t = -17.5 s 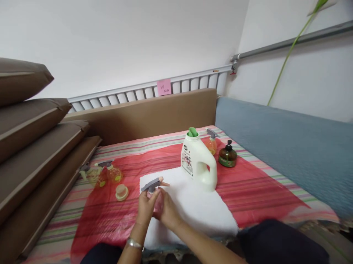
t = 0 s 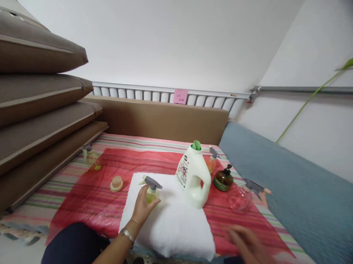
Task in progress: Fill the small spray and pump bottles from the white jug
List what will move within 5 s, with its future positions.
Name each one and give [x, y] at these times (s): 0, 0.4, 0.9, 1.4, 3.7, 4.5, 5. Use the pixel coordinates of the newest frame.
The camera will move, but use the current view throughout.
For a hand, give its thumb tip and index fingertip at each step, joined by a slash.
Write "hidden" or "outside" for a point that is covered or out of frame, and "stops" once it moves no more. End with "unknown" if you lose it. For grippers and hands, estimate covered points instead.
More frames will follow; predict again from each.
grey spray head with pale yellow trigger: [152, 183] [157, 184] [153, 185] [151, 183] [155, 181] [157, 176] [122, 148]
right hand: [225, 229]/[225, 228] [151, 190]/[154, 187] [149, 191]/[151, 185] [150, 187]/[152, 184] [145, 202]/[152, 184] stops

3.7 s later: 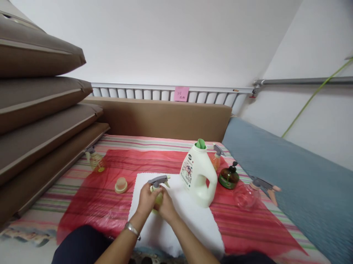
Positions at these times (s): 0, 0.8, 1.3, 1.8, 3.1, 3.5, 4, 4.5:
grey spray head with pale yellow trigger: [159, 181] [161, 177] [124, 150] [145, 174] stops
white jug with green spout: [198, 174] [198, 174] [198, 174] [198, 174] [196, 174] [212, 186] [213, 208] [210, 203]
left hand: [159, 187]/[158, 182] [159, 184]/[157, 179] [133, 157]/[130, 158] [148, 176]/[146, 178] [161, 203]/[157, 188] [162, 206]/[157, 189] stops
right hand: [150, 203]/[156, 184] [150, 204]/[156, 186] [151, 205]/[157, 186] [152, 205]/[157, 186] [203, 176]/[205, 177] [212, 175]/[214, 173] [209, 193]/[209, 187] [203, 193]/[203, 186]

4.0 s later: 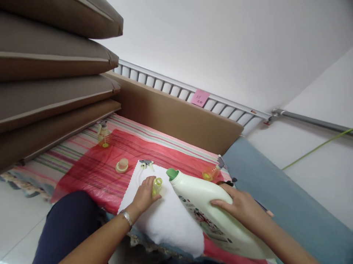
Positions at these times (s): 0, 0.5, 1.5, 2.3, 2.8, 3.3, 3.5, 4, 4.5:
white jug with green spout: [212, 211] [210, 206] [211, 204] stops
right hand: [213, 198]/[213, 193] [207, 196]/[207, 190] [204, 193]/[207, 186] [203, 190]/[207, 185] stops

